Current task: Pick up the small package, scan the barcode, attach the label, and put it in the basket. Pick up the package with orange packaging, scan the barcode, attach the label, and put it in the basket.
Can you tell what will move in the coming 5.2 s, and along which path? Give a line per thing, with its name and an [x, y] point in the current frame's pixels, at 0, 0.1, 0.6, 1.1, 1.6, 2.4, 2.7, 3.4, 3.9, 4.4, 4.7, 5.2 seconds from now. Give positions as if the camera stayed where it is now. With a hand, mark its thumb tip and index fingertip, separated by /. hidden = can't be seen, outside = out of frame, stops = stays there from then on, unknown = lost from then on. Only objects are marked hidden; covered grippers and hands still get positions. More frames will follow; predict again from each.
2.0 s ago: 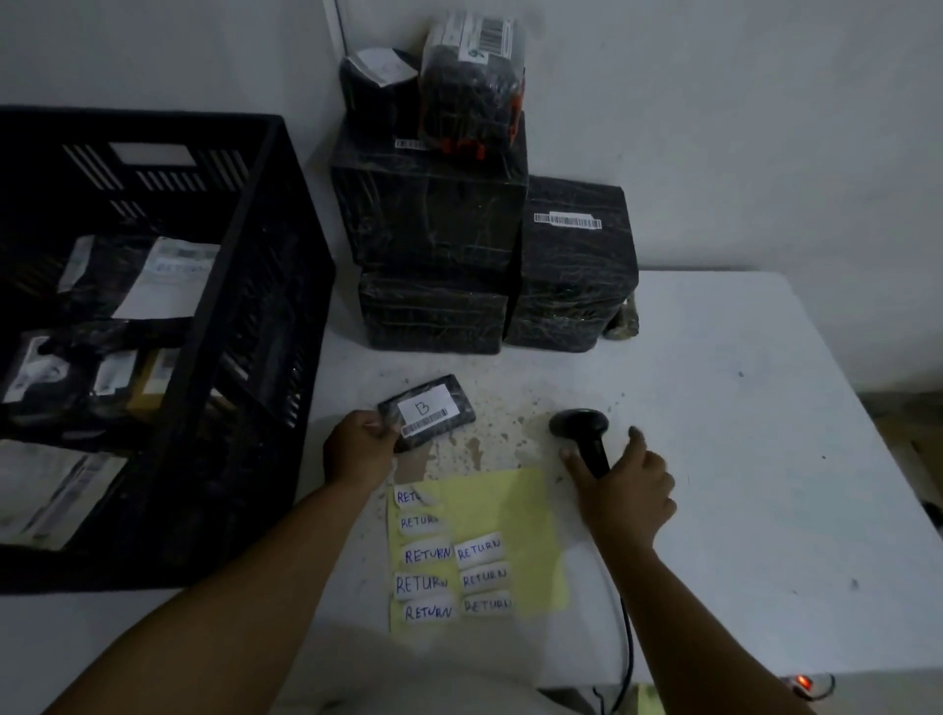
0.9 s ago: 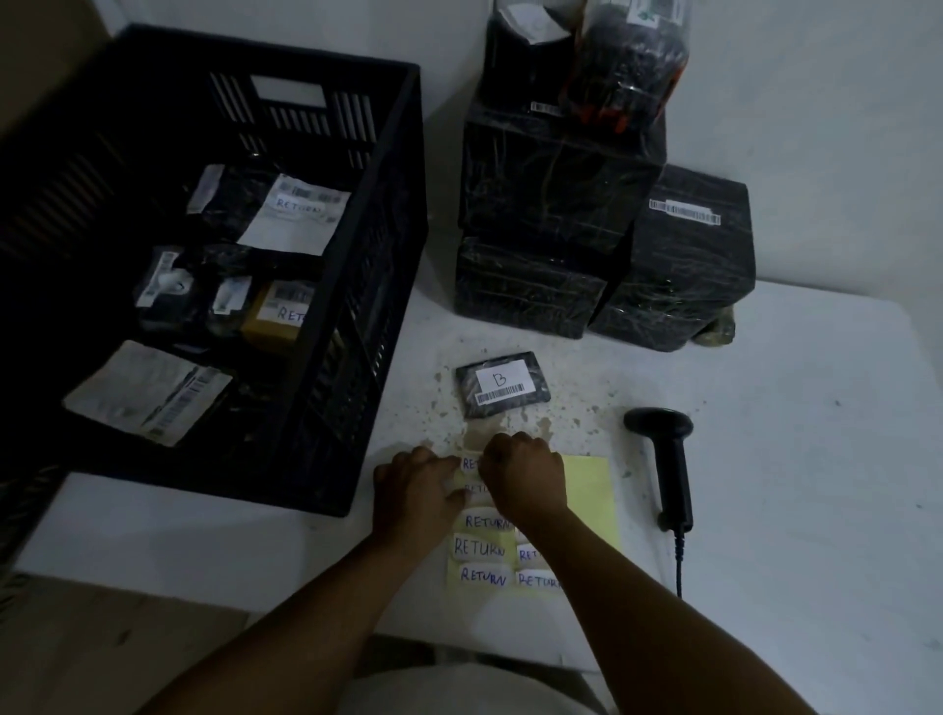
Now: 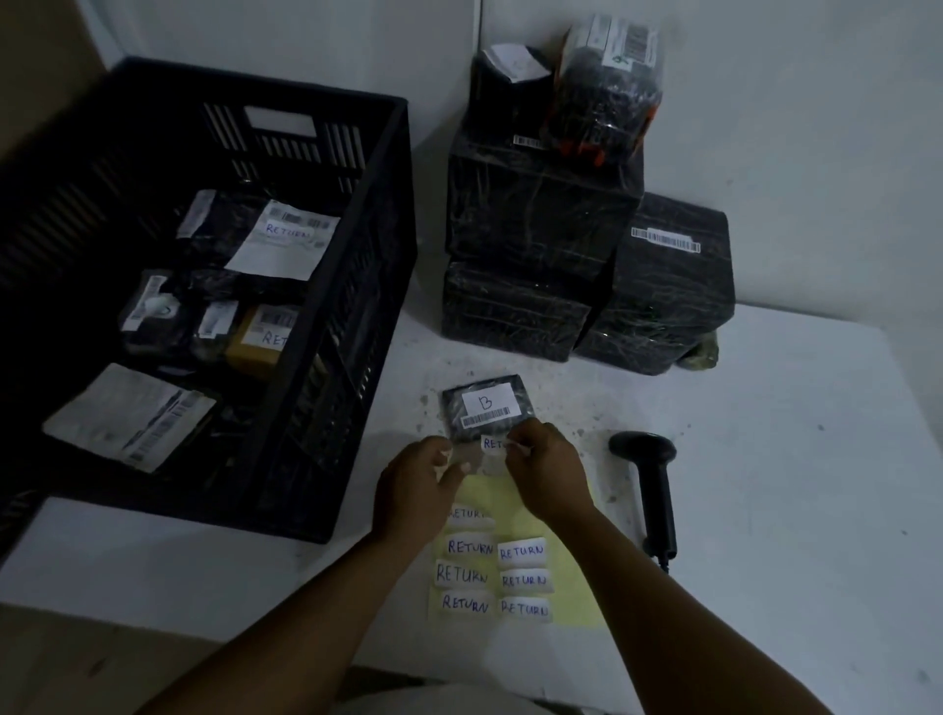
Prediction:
small flat black package: [488, 405] [488, 405] [484, 405] [487, 407] [489, 406] [498, 358] [438, 271] [172, 214] [196, 213] [188, 214] stops
white RETURN label: [500, 445] [489, 434] [483, 402] [483, 407] [487, 405] [498, 345] [439, 251] [159, 207] [185, 215] hidden hidden hidden
left hand: [467, 463]/[454, 450] [481, 435]/[468, 432] [472, 397]/[469, 398] [470, 401]/[463, 399] [467, 387]/[456, 401] [469, 336]/[452, 323] [398, 239]/[391, 224] [134, 229]/[138, 229] [168, 221]/[167, 252] [241, 145]/[244, 140] [387, 125]/[392, 122] [557, 103]/[537, 79]
right hand: [512, 446]/[511, 444] [513, 440]/[506, 433] [500, 387]/[492, 378] [494, 384]/[520, 381] [512, 378]/[525, 388] [539, 329]/[540, 333] [488, 231]/[485, 224] [255, 202]/[271, 196] [278, 206]/[273, 209] [298, 203]/[302, 207] [464, 244]/[460, 248] [643, 75]/[684, 85]

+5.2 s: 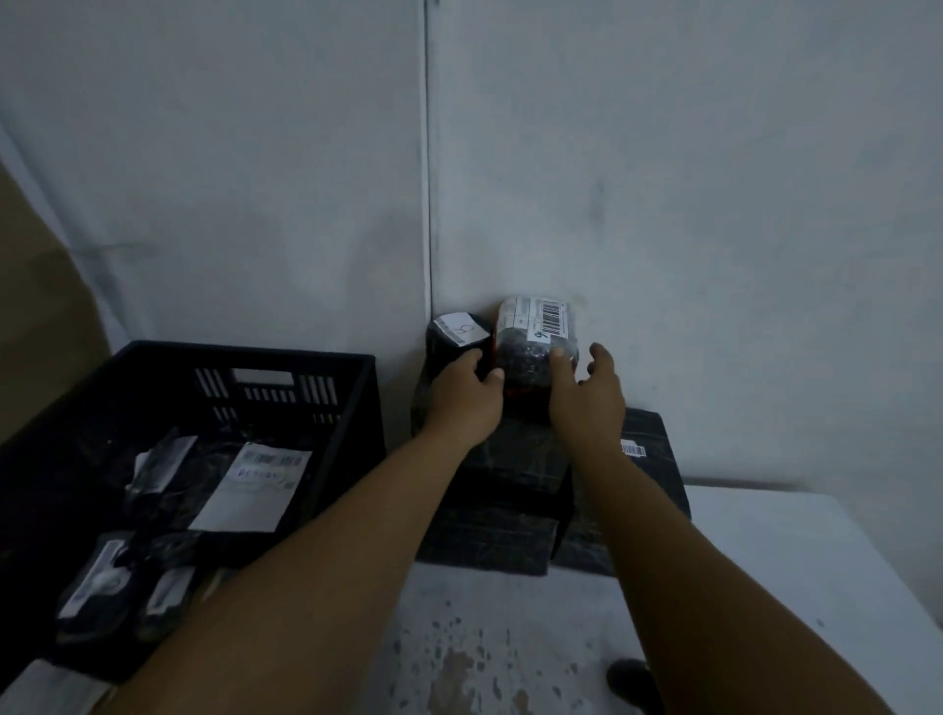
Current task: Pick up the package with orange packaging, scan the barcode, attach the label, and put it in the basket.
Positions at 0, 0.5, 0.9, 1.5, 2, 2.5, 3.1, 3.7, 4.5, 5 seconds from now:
black barcode scanner: [632, 686] [632, 686] [632, 686] [632, 686] outside outside outside outside outside [660, 713]
package with orange packaging: [536, 341] [568, 372] [579, 512] [508, 614] [496, 610] [500, 613] [501, 614] [504, 618] [503, 621] [496, 609]
left hand: [496, 366]/[479, 344] [535, 406]/[532, 373] [463, 510]/[466, 503] [494, 595]/[464, 558] [487, 599]/[459, 556] [503, 666]/[450, 564] [505, 682]/[469, 579] [504, 674]/[472, 586] [503, 685]/[468, 586] [492, 642]/[434, 554]
right hand: [559, 348]/[593, 344] [602, 369]/[613, 366] [629, 521]/[631, 499] [576, 587]/[590, 556] [620, 697]/[658, 706] [630, 709]/outside outside outside outside outside

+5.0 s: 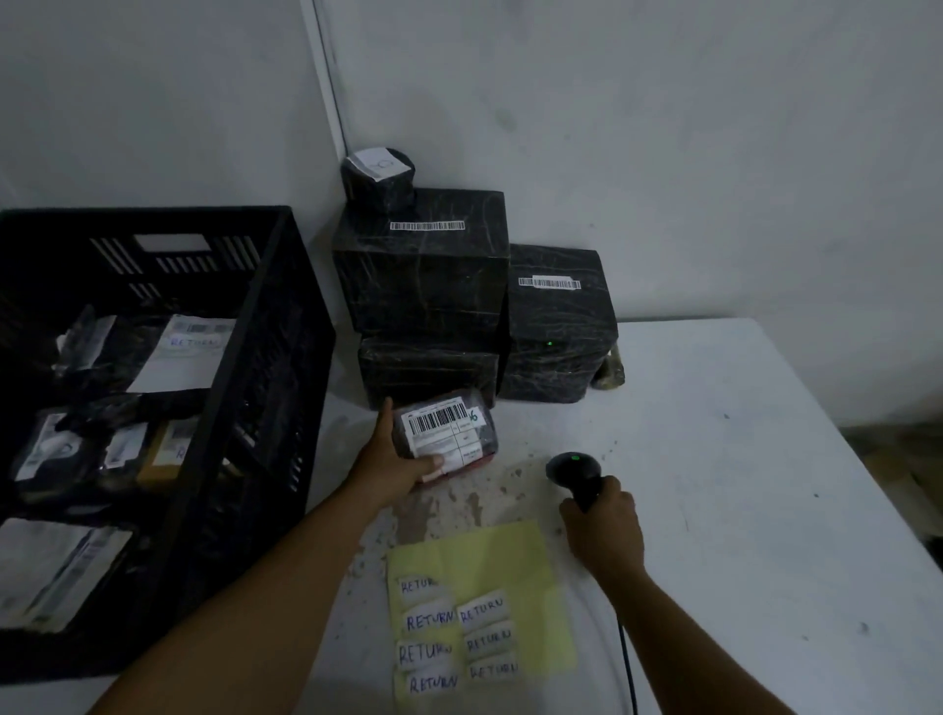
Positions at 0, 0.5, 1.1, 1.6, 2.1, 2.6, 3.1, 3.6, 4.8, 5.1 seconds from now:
white RETURN label: [482, 609] [482, 609] [482, 609] [471, 595] [469, 597] [470, 601] [485, 595] [470, 508] [434, 422] [431, 429]
yellow backing sheet: [479, 609] [479, 609] [474, 601] [469, 591] [467, 589] [468, 589] [465, 586] [455, 578] stops
left hand: [441, 457]/[384, 396] [429, 441]/[393, 410] [476, 616]/[466, 568] [476, 618]/[464, 550] [474, 617]/[464, 555] [473, 618]/[465, 555] [475, 617]/[462, 544] [459, 513]/[440, 491] [411, 408]/[398, 407] [424, 427]/[401, 404]
right hand: [567, 503]/[590, 494] [570, 492]/[597, 488] [503, 586]/[496, 573] [492, 574]/[493, 580] [493, 608]/[498, 600] [497, 612]/[493, 610] [512, 589]/[512, 591] [486, 497]/[493, 499] [454, 403]/[482, 386] [447, 418]/[479, 389]

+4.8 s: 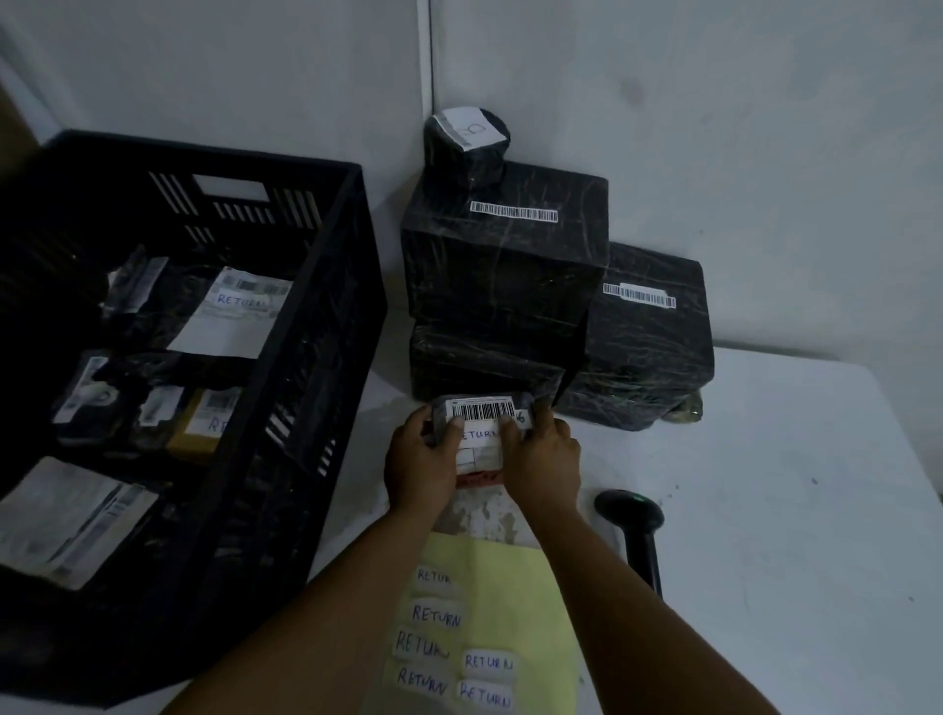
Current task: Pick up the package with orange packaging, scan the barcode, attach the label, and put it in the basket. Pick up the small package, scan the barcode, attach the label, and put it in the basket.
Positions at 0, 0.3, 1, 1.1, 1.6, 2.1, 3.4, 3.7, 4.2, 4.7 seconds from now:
package with orange packaging: [482, 436] [484, 440] [470, 389] [438, 358] [27, 360] [69, 513] [123, 537] stops
small round black package: [467, 147] [467, 147] [467, 147] [467, 147] [467, 147] [467, 147] [467, 147] [467, 147] [465, 144] [519, 317]
white RETURN label: [480, 433] [477, 442] [460, 402] [427, 369] [52, 350] [88, 507] hidden hidden hidden [110, 518]
left hand: [458, 415]/[444, 408] [470, 439]/[448, 407] [424, 379]/[402, 333] [389, 348]/[365, 293] outside [58, 500]/[83, 458] [276, 267]/[274, 255] [395, 166]/[395, 153] [435, 129]/[444, 136] [497, 310]/[476, 261]
right hand: [507, 417]/[539, 400] [496, 434]/[535, 404] [506, 389]/[525, 359] [487, 355]/[508, 315] [102, 314]/[186, 243] [108, 495]/[171, 438] [362, 263]/[369, 263] [487, 157]/[491, 160] [477, 125]/[504, 142] [577, 342]/[572, 356]

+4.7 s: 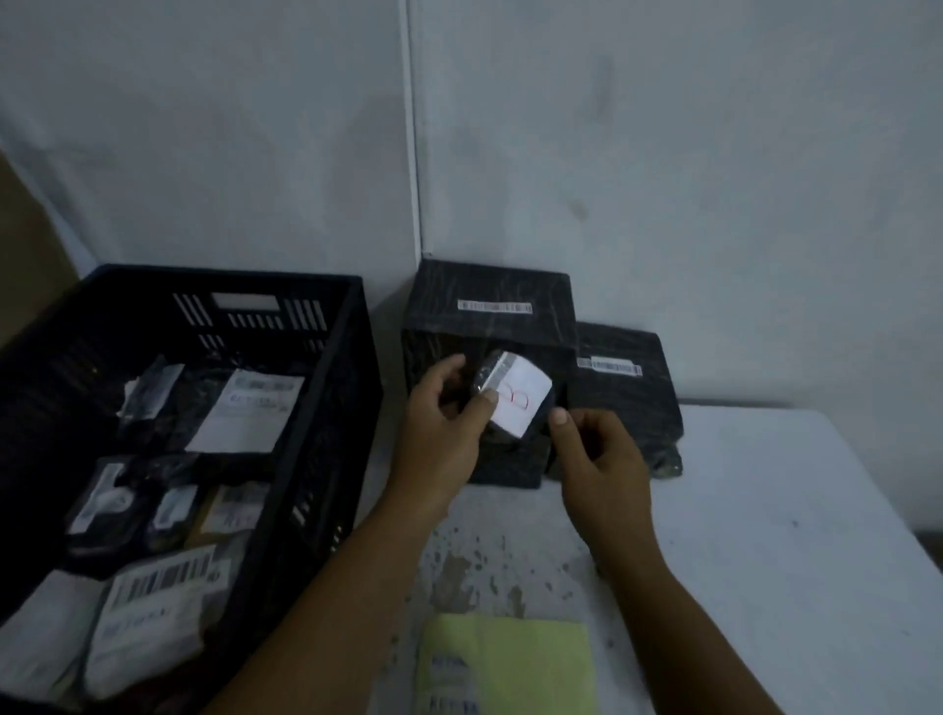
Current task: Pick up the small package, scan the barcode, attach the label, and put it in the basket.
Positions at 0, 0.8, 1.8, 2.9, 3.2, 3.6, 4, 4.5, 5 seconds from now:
black barcode scanner: hidden [634, 601] [557, 615] [624, 589] stops
small round black package: [510, 395] [486, 546] [458, 531] [449, 543] stops
white RETURN label: hidden outside outside outside outside outside outside outside [492, 600]
yellow backing sheet: [507, 675] [507, 675] [507, 675] [507, 675] [507, 675] [507, 675] [503, 705] [504, 705] [470, 683]
left hand: [491, 391]/[469, 351] [482, 558]/[475, 514] [451, 564]/[455, 497] [430, 549]/[432, 532] [441, 573]/[424, 534] outside/[509, 685] outside/[504, 686] outside/[505, 677] [468, 606]/[462, 592]
right hand: [561, 413]/[558, 425] [620, 621]/[627, 629] [535, 664]/[543, 654] [610, 595]/[639, 589] [597, 632]/[633, 600] outside outside outside [523, 592]/[520, 595]

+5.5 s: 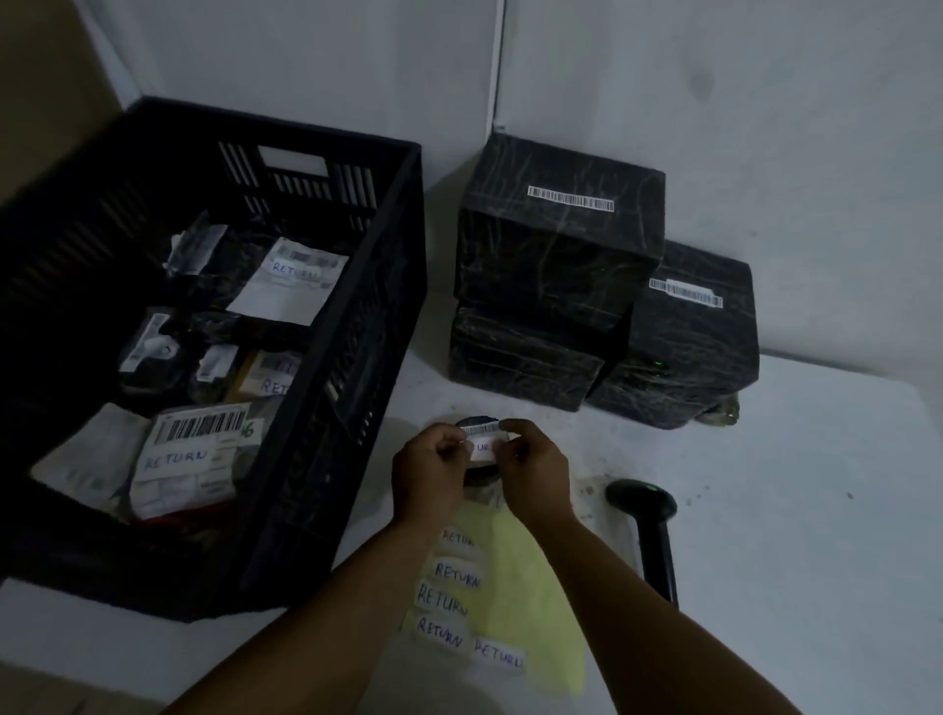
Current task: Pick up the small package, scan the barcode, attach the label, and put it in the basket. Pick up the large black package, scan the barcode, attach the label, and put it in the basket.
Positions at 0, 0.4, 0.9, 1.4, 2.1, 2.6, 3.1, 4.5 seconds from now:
small round black package: [480, 448] [478, 449] [479, 449] [491, 366] [209, 308] [272, 366] [260, 369] [260, 369]
large black wrapped box: [560, 237] [560, 237] [560, 237] [560, 237] [560, 237] [560, 237] [560, 237] [561, 308]
white RETURN label: [483, 447] [478, 453] [480, 448] [492, 368] [190, 305] [254, 370] [263, 370] [263, 370]
left hand: [467, 446]/[470, 440] [464, 442]/[453, 433] [460, 444]/[462, 433] [457, 355]/[457, 336] [171, 287]/[185, 281] [254, 363]/[254, 356] [273, 243]/[279, 236] [477, 311]/[446, 301]
right hand: [504, 439]/[502, 424] [491, 437]/[506, 430] [505, 435]/[505, 434] [554, 359]/[527, 361] [290, 271]/[303, 255] [311, 272]/[311, 262] [362, 277]/[359, 267] [681, 358]/[685, 366]

